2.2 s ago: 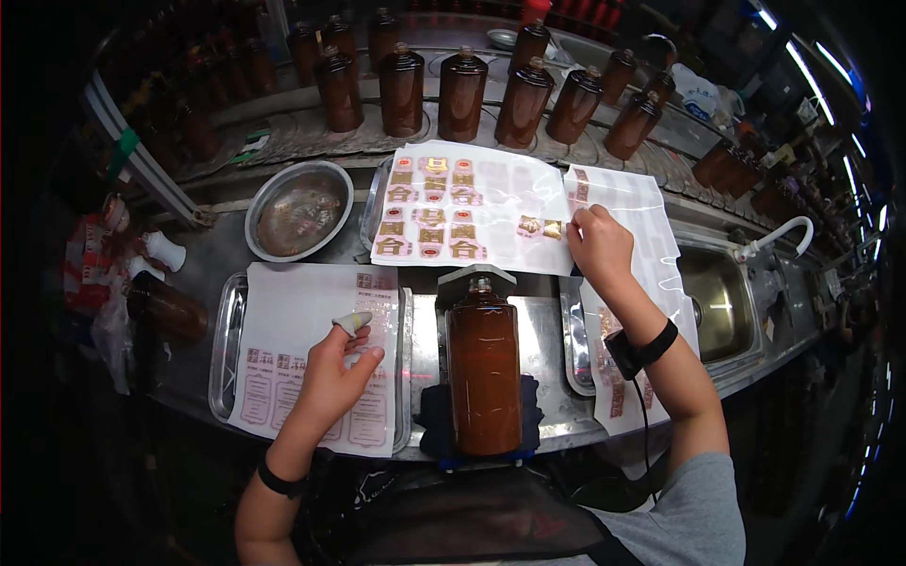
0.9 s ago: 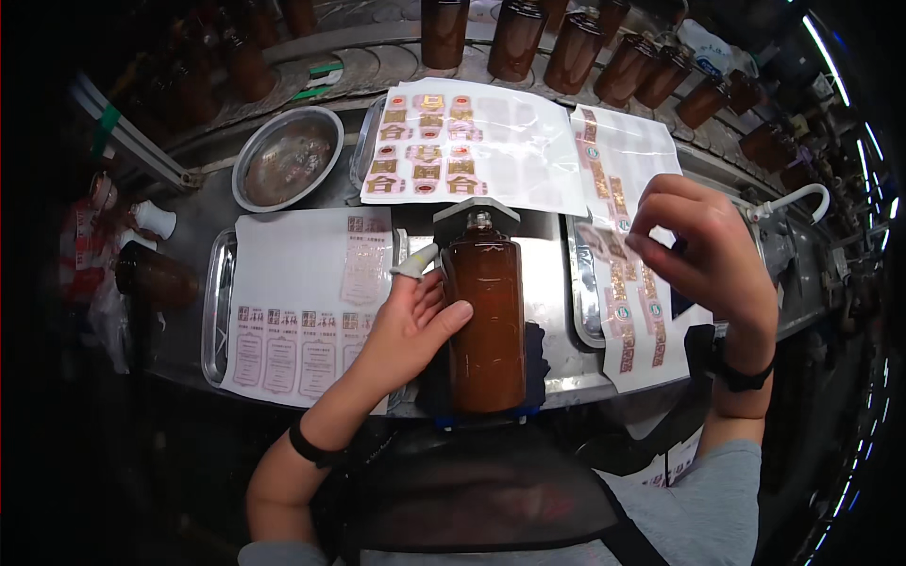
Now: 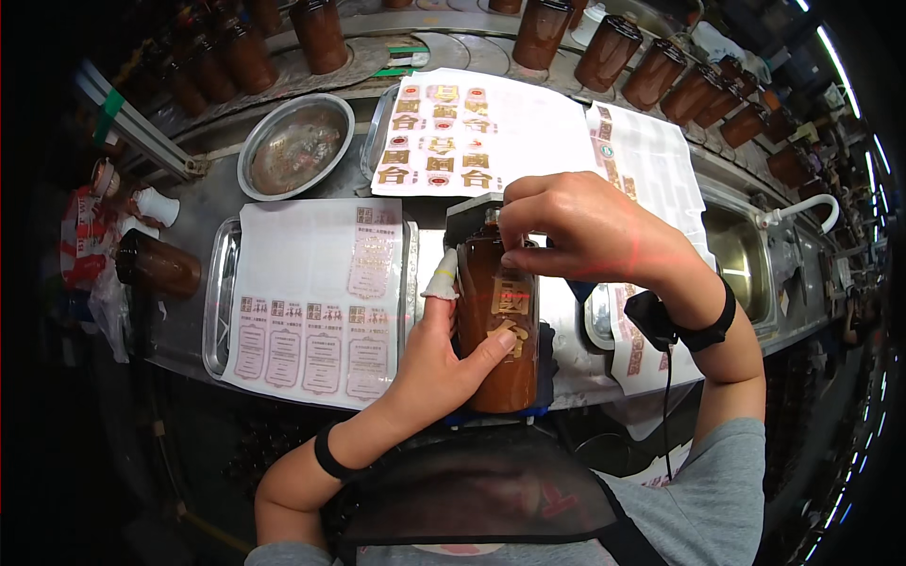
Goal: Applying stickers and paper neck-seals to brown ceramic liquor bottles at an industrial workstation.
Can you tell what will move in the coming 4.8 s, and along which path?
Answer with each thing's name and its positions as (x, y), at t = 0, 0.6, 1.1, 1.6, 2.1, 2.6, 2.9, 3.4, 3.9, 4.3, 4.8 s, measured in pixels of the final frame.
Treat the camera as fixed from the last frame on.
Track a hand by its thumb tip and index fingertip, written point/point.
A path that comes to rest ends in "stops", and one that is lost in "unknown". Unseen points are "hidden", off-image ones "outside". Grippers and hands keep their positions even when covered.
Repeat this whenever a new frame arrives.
blue squeegee scraper: (580, 289) (581, 334) hidden hidden hidden hidden hidden hidden hidden hidden hidden
left hand: (509, 336)/(455, 257) (508, 335)/(462, 257) (505, 346)/(460, 262) (504, 348)/(459, 263) (504, 348)/(457, 263) (486, 277)/(458, 231) (492, 254)/(469, 231) (488, 248)/(466, 231) (492, 249)/(468, 226) (486, 259)/(459, 232) (490, 262)/(462, 232)
right hand: (520, 260)/(527, 244) (536, 259)/(543, 242) (508, 287)/(539, 249) (509, 268)/(535, 248) (507, 266)/(534, 248) (517, 249)/(533, 246) (510, 252)/(532, 246) (527, 249)/(531, 245) (511, 254)/(528, 246) (509, 272)/(530, 245) (511, 264)/(530, 247)

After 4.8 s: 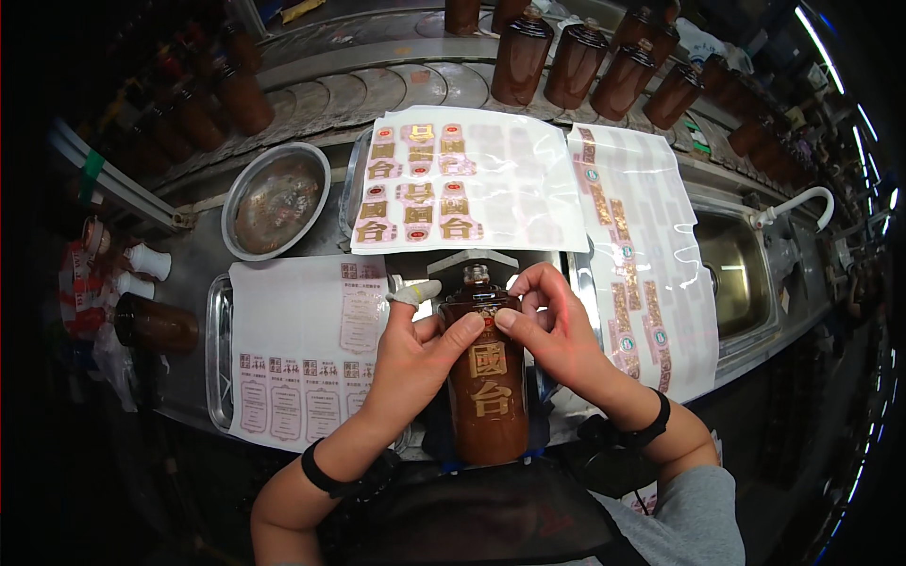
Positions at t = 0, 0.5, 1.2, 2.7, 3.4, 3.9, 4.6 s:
left hand: (473, 317)/(445, 284) (472, 316)/(443, 283) (474, 308)/(448, 282) (488, 369)/(449, 305) (475, 309)/(447, 278) (470, 317)/(449, 286) (482, 391)/(446, 326)
right hand: (494, 318)/(514, 295) (497, 309)/(517, 295) (491, 309)/(515, 295) (497, 351)/(516, 293) (490, 310)/(515, 296) (508, 313)/(517, 289) (509, 374)/(526, 313)

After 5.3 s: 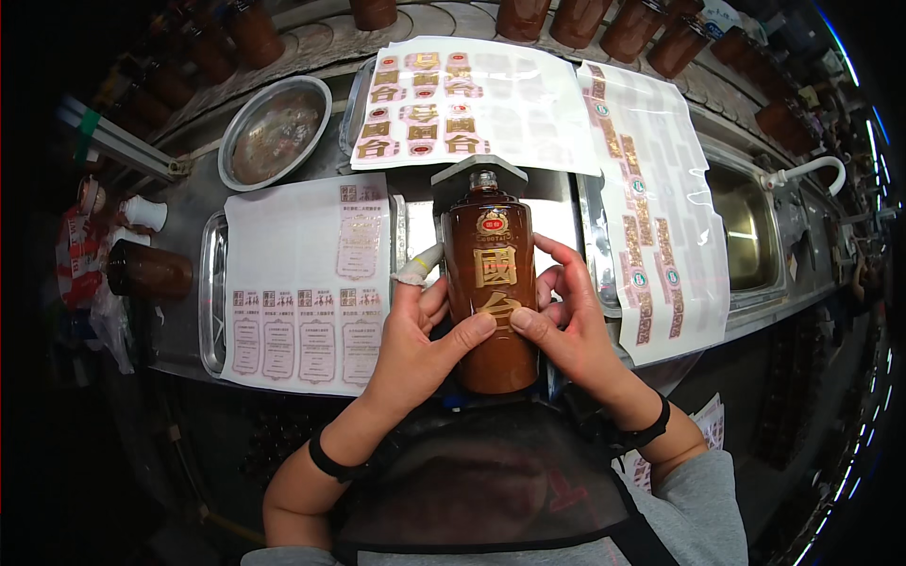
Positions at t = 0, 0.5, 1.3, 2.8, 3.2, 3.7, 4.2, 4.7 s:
blue squeegee scraper: hidden (589, 309) (528, 253) (572, 284) (560, 307) (570, 304) (558, 327) (570, 321)
left hand: (490, 319)/(448, 249) (503, 326)/(449, 246) (512, 336)/(457, 257) (489, 313)/(454, 253) (501, 290)/(445, 227) (501, 280)/(448, 221) (502, 209)/(463, 191) (512, 233)/(463, 199)
right hand: (510, 318)/(536, 239) (582, 246)/(569, 228) (519, 255)/(522, 228) (562, 270)/(578, 261) (548, 300)/(571, 283) (559, 294)/(577, 280) (545, 324)/(563, 305) (555, 319)/(577, 298)

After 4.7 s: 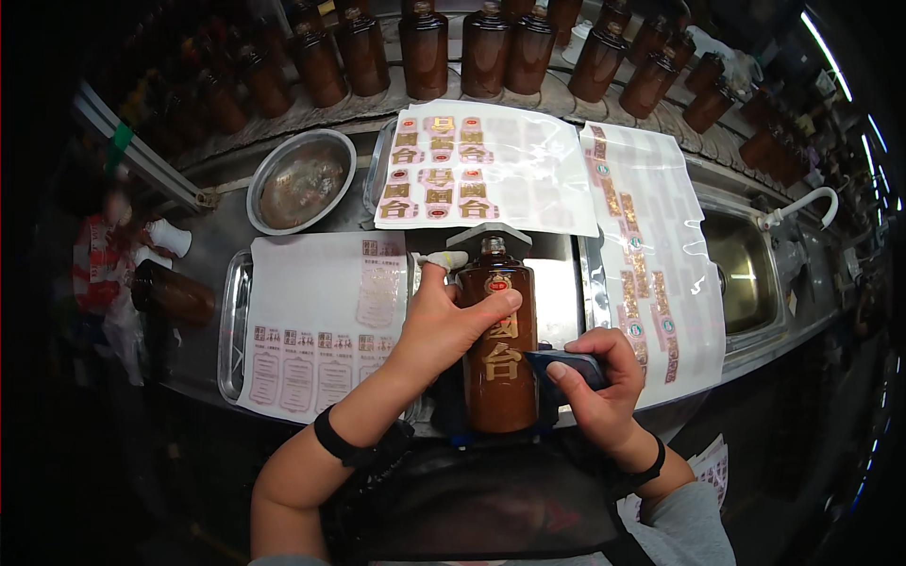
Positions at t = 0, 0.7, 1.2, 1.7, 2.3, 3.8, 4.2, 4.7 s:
gold character sticker: (501, 330) (499, 294) (499, 323) (504, 325) (500, 318) stops
gold band sticker with green seal: (633, 232) (633, 232) (633, 232) (633, 232) (635, 242) (487, 432) (505, 399) (505, 390)
blue squeegee scraper: (566, 368) (472, 330) (551, 381) (554, 368) (647, 322) (622, 475) (608, 439) (583, 417)
left hand: (517, 291)/(474, 259) (421, 328)/(423, 309) (492, 370)/(454, 311) (503, 375)/(459, 321) (429, 375)/(406, 330) (390, 404)/(435, 385) (436, 392)/(421, 352) (435, 377)/(429, 344)
right hand: (553, 366)/(573, 348) (488, 357)/(469, 346) (542, 377)/(561, 359) (550, 359)/(563, 345) (639, 291)/(653, 286) (595, 414)/(594, 406) (572, 392)/(576, 389) (556, 374)/(561, 369)

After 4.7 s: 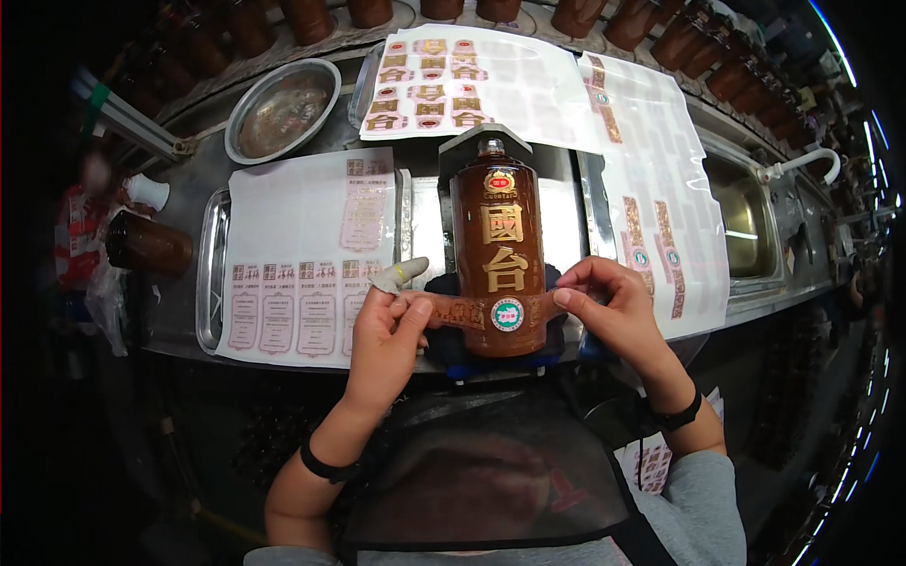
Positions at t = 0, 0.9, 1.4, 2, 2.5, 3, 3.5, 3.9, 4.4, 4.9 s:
blue squeegee scraper: (589, 347) hidden hidden hidden hidden hidden hidden hidden hidden (603, 323)
left hand: (426, 303)/(418, 267) (483, 318)/(442, 237) (488, 318)/(448, 236) (490, 313)/(447, 233) (487, 312)/(448, 238) (485, 312)/(451, 237) (486, 315)/(444, 237) (485, 338)/(447, 246) (464, 319)/(446, 256) (492, 331)/(449, 248)
right hand: (559, 298)/(564, 293) (530, 316)/(544, 265) (534, 304)/(545, 265) (535, 297)/(544, 263) (519, 304)/(543, 260) (519, 302)/(542, 261) (540, 296)/(554, 262) (536, 326)/(551, 297) (544, 320)/(552, 292) (599, 275)/(590, 271)

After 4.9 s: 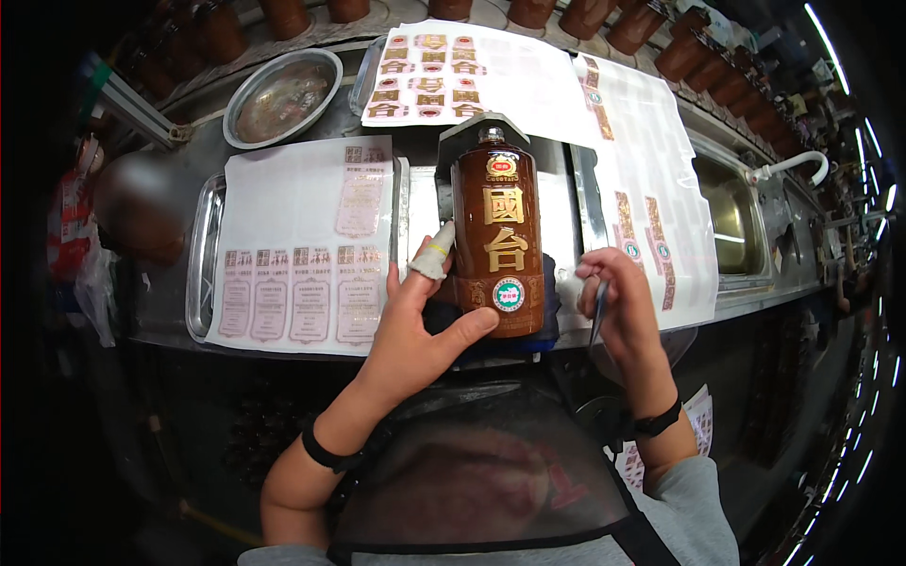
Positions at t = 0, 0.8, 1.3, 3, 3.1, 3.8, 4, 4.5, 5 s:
gold character sticker: (504, 209) (504, 209) (504, 209) (504, 209) (504, 209) (503, 208) (533, 192) hidden hidden
gold band sticker with green seal: (507, 294) (508, 287) (518, 294) (498, 294) (498, 294) (505, 294) (539, 277) (507, 296) (508, 297)
blue squeegee scraper: (597, 311) (507, 303) (481, 376) (575, 320) (566, 319) (562, 350) (513, 417) (587, 314) (567, 318)
left hand: (491, 314)/(447, 233) (499, 318)/(452, 233) (463, 319)/(457, 247) (463, 373)/(459, 332) (461, 373)/(456, 331) (513, 328)/(463, 206) (524, 332)/(487, 203) (479, 286)/(439, 232) (490, 297)/(449, 229)
right hand: (594, 264)/(584, 261) (545, 317)/(524, 306) (503, 391)/(490, 381) (564, 310)/(580, 296) (561, 308)/(578, 294) (561, 344)/(553, 294) (502, 409)/(470, 393) (582, 309)/(594, 272) (553, 315)/(575, 297)

